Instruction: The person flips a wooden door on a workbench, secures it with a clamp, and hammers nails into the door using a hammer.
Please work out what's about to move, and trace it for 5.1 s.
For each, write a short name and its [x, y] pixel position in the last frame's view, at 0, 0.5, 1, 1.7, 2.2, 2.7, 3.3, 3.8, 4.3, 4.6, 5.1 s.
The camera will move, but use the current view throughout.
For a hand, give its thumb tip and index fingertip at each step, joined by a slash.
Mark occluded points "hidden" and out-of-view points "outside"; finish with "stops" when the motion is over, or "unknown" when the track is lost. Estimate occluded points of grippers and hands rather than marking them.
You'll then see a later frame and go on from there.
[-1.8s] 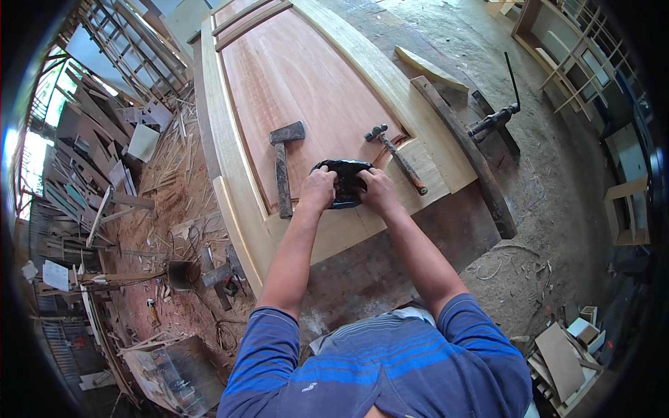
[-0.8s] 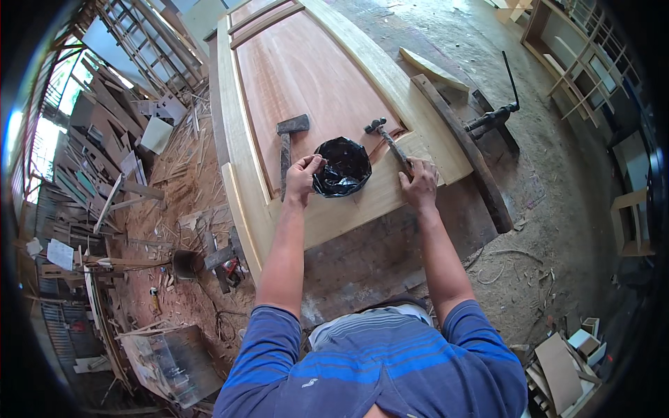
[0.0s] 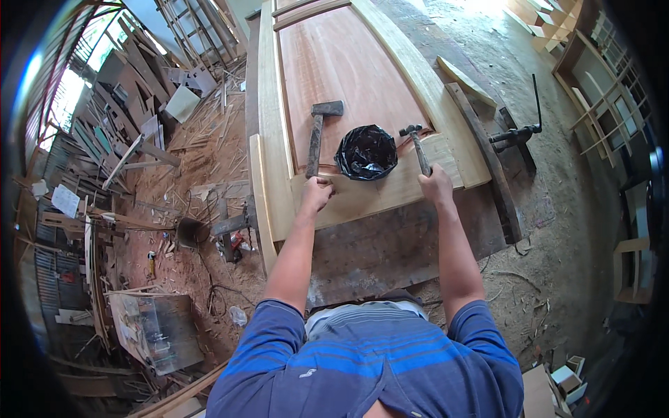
ball-peen hammer: [420, 155] [369, 225] [310, 197] [311, 193] [300, 194] [311, 197] stops
metal clamp crank handle: [537, 101] [537, 101] [537, 101] [537, 101] [537, 101] [537, 101] [534, 109] [529, 106] [524, 116] [516, 124] [524, 118]
small metal nail: [319, 193] [299, 218] [287, 197] [286, 186] [280, 188] hidden hidden hidden hidden hidden hidden
left hand: [333, 185]/[330, 187] [297, 218]/[299, 214] [287, 200]/[287, 195] [287, 189]/[285, 184] [279, 190]/[279, 187] [369, 177]/[367, 178] [479, 131]/[475, 131] [481, 133]/[478, 132] [476, 142]/[476, 141] [476, 138]/[474, 138] [537, 126]/[534, 124]
right hand: [422, 176]/[429, 173] [372, 246]/[380, 242] [317, 209]/[326, 205] [322, 209]/[334, 208] [319, 213]/[321, 202] [439, 190]/[443, 189] [522, 79]/[522, 92] [516, 69]/[517, 90] [505, 73]/[508, 90] [493, 88]/[497, 97] [514, 89]/[514, 93]

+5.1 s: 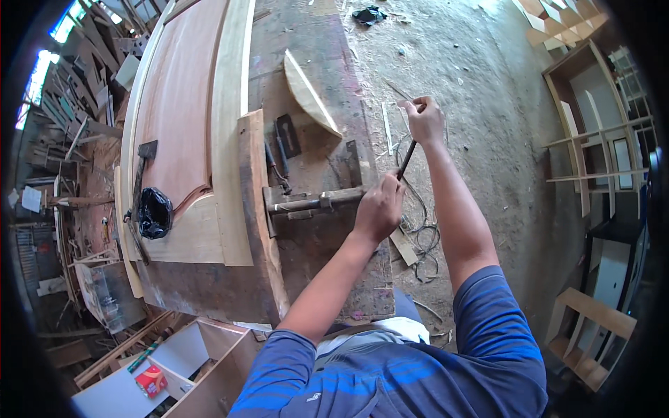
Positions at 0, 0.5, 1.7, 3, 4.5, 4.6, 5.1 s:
metal clamp crank handle: [409, 155] [428, 215] hidden [395, 176] [399, 161] [399, 160] [393, 155]
left hand: [402, 187]/[397, 183] [405, 170]/[398, 168] [404, 180]/[396, 187] [387, 175]/[380, 170] [389, 190]/[383, 186] stops
right hand: [409, 103]/[411, 107] [442, 233]/[443, 236] [402, 171]/[403, 194] [418, 88]/[415, 112] [383, 82]/[387, 92] [384, 84]/[388, 93] [377, 84]/[383, 95]

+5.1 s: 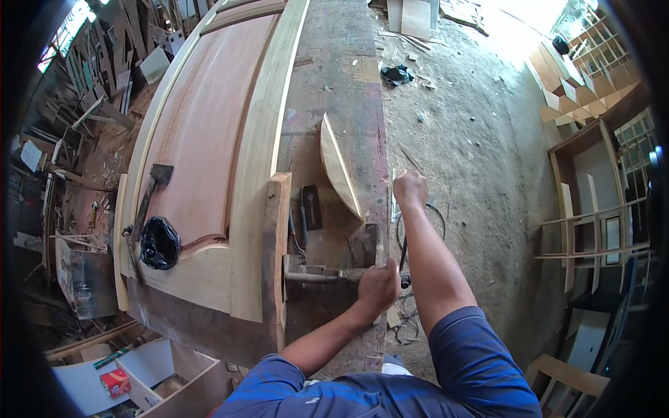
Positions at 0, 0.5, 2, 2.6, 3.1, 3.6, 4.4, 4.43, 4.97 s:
ball-peen hammer: [133, 254] [133, 254] [133, 254] [133, 254] [134, 244] [131, 247] [129, 262] [130, 262] [136, 288]
small metal nail: hidden hidden [211, 261] [140, 279] [132, 235] stops
left hand: [395, 274]/[391, 267] [376, 282]/[373, 280] [209, 266]/[212, 262] [142, 280]/[141, 277] [132, 239]/[131, 234] stops
right hand: [403, 171]/[406, 180] [400, 182]/[414, 172] [277, 281]/[275, 260] [195, 292]/[196, 284] [144, 261]/[150, 259] [140, 267]/[146, 269] [138, 278]/[145, 282] [140, 278]/[146, 282] [145, 306]/[151, 309]

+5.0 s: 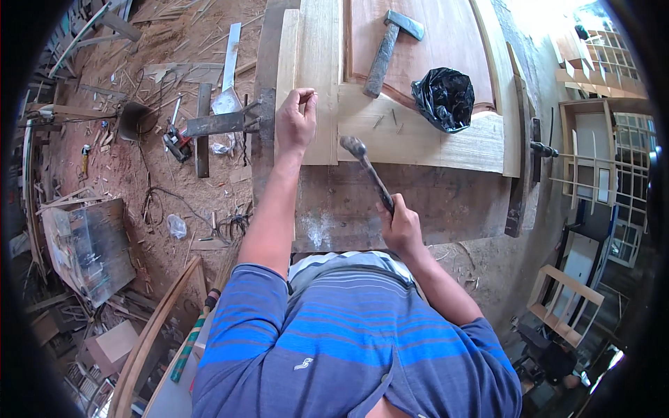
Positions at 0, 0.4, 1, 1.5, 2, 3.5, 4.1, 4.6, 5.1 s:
ball-peen hammer: [373, 176] [386, 179] [367, 166] [367, 140] [373, 119] [357, 101] [379, 94] [356, 110] [408, 149]
small metal nail: [314, 94] [316, 93] [320, 95] [323, 96] [332, 84] hidden hidden hidden hidden
left hand: [316, 94]/[310, 90] [317, 95]/[313, 90] [321, 98]/[318, 94] [321, 99]/[321, 93] [329, 86]/[327, 82] [312, 88]/[317, 68] [311, 85]/[319, 69] [308, 89]/[317, 73] [357, 112]/[354, 102]
right hand: [378, 204]/[389, 204] [387, 214]/[397, 216] [377, 195]/[389, 198] [376, 169]/[388, 175] [378, 147]/[386, 158] [372, 132]/[384, 135] [376, 132]/[387, 136] [367, 140]/[379, 143] [405, 179]/[409, 185]

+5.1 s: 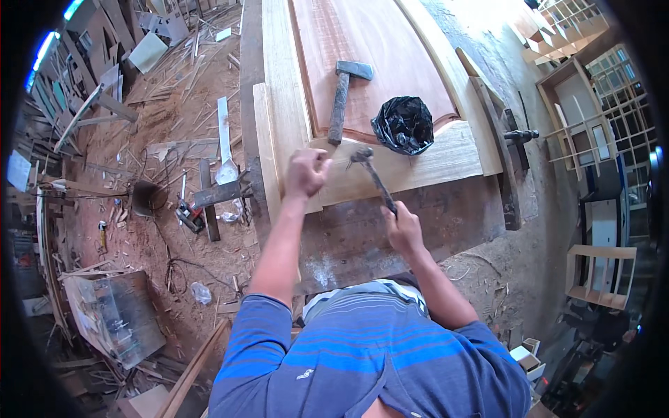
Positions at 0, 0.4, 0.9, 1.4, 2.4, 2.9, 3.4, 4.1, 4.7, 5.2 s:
ball-peen hammer: [377, 182] [399, 190] [326, 175] [345, 176] [332, 174] [337, 166] [338, 180] [334, 181] [386, 204] [358, 199]
small metal nail: hidden [338, 154] [294, 161] [303, 161] [304, 166] hidden hidden hidden hidden hidden
small metal nail: hidden hidden [346, 166] [346, 166] [346, 166] [346, 166] [346, 166] [346, 166] [332, 159] [308, 177]
left hand: [328, 162]/[325, 154] [345, 167]/[342, 165] [295, 163]/[291, 160] [303, 162]/[301, 161] [308, 170]/[300, 155] [289, 170]/[288, 152] [289, 171]/[288, 153] [290, 170]/[288, 153] [342, 164]/[337, 162] [306, 180]/[304, 174]
right hand: [384, 208]/[391, 213] [402, 216]/[405, 223] [342, 198]/[353, 200] [357, 198]/[369, 205] [349, 195]/[362, 198] [352, 193]/[363, 194] [353, 199]/[364, 200] [351, 203]/[364, 203] [393, 230]/[399, 231] [368, 223]/[378, 226]

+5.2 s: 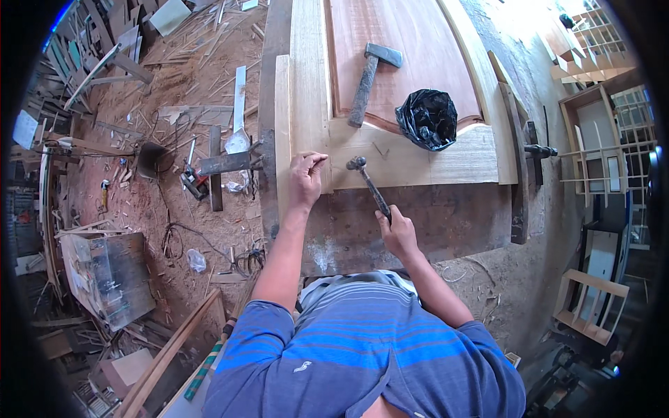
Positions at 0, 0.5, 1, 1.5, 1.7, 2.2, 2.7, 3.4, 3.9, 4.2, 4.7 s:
ball-peen hammer: [372, 187] [371, 187] [353, 178] [352, 174] [355, 178] [353, 172] [358, 181] [405, 198] [415, 197] [413, 193] [407, 189]
small metal nail: [377, 148] [377, 148] [377, 148] [377, 148] [377, 148] [377, 148] [377, 148] [374, 148] [372, 148] [317, 136] [317, 130]
left hand: [323, 159]/[322, 153] [324, 161]/[323, 157] [325, 164]/[318, 150] [325, 165]/[319, 148] [313, 161]/[308, 138] [306, 162]/[304, 138] [305, 164]/[304, 139] [366, 152]/[368, 141] [367, 149]/[367, 147] [315, 141]/[315, 136] [319, 133]/[315, 127]
right hand: [379, 213]/[388, 217] [377, 212]/[387, 216] [369, 202]/[378, 199] [368, 201]/[378, 198] [369, 203]/[378, 199] [368, 199]/[379, 198] [366, 204]/[377, 199] [407, 226]/[412, 226] [415, 223]/[418, 224] [413, 219]/[416, 222] [406, 214]/[411, 216]

